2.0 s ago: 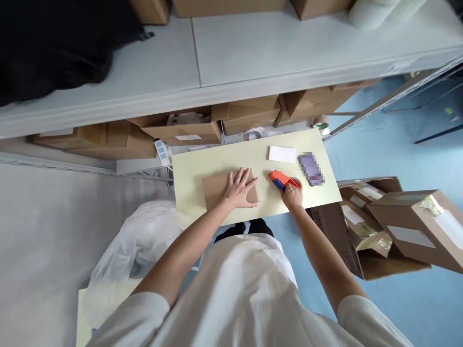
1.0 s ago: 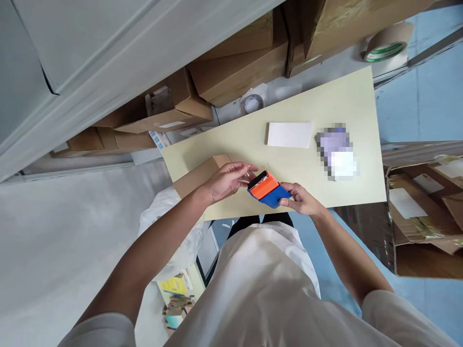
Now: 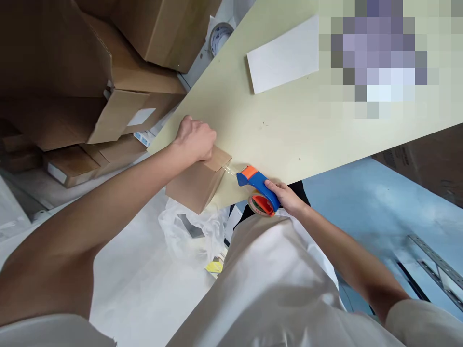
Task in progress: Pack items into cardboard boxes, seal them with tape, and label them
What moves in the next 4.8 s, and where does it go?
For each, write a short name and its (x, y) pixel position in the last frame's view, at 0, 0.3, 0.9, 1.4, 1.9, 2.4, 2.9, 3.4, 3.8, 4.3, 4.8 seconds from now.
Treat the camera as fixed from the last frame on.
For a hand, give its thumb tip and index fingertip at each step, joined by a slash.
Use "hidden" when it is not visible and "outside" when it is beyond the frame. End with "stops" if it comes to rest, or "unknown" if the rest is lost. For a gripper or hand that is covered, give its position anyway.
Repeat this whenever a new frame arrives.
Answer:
small brown cardboard box: (198, 177) (196, 182) (196, 170) (194, 168) (196, 166) (185, 167) (182, 169) (184, 161) (188, 156) (184, 165) (186, 162)
orange and blue tape dispenser: (259, 190) (251, 196) (235, 161) (229, 145) (272, 193) (227, 127) (264, 178) (213, 116) (264, 175) (228, 121) (267, 181)
left hand: (223, 148)/(220, 136) (209, 179)/(216, 153) (191, 153)/(185, 129) (200, 144)/(194, 121) (198, 142)/(191, 119) (196, 163)/(169, 138) (198, 161)/(173, 134) (202, 163)/(168, 131) (201, 157)/(170, 128) (201, 171)/(165, 153) (203, 160)/(173, 135)
right hand: (264, 181)/(260, 193) (257, 188)/(255, 199) (238, 146)/(232, 153) (229, 137)/(227, 130) (276, 205)/(268, 176) (236, 139)/(226, 119) (269, 193)/(257, 164) (222, 123)/(212, 109) (266, 186)/(254, 158) (239, 136)/(227, 114) (274, 188)/(256, 160)

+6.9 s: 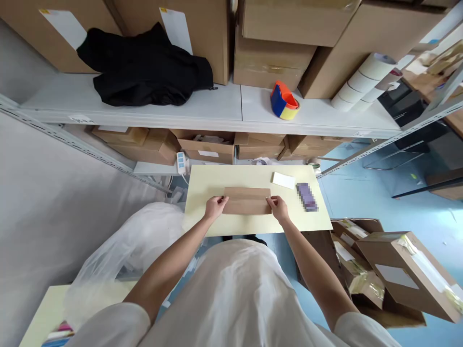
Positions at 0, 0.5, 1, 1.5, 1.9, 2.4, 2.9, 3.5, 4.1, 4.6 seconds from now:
single white label: hidden hidden hidden hidden hidden (280, 166) (269, 168) (265, 168) (281, 173) (263, 193)
left hand: (227, 198)/(227, 202) (226, 197)/(221, 191) (274, 182)/(273, 178) (275, 182)/(271, 180) (274, 183)/(270, 180) (281, 172)/(280, 174) (279, 169)/(277, 165) (271, 164)/(270, 167) (276, 172)/(271, 168) (249, 192)/(245, 196)
right hand: (268, 198)/(269, 199) (269, 197)/(267, 199) (286, 188)/(282, 185) (288, 190)/(284, 185) (290, 187)/(288, 189) (288, 173)/(290, 167) (281, 172)/(279, 174) (283, 177)/(281, 168) (288, 172)/(285, 166) (283, 190)/(282, 195)

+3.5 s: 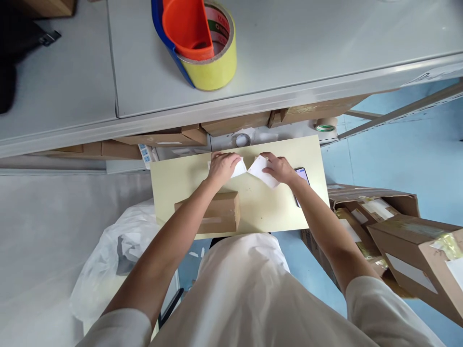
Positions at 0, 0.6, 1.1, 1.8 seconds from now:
stack of white labels: (264, 171) (275, 164) stops
single white label: (229, 167) (233, 195) (180, 261) outside
left hand: (238, 159)/(240, 161) (220, 201)/(220, 184) (153, 265)/(161, 258) outside/(124, 335)
right hand: (264, 169)/(261, 155) (242, 197)/(244, 178) (203, 267)/(213, 261) (138, 342)/outside

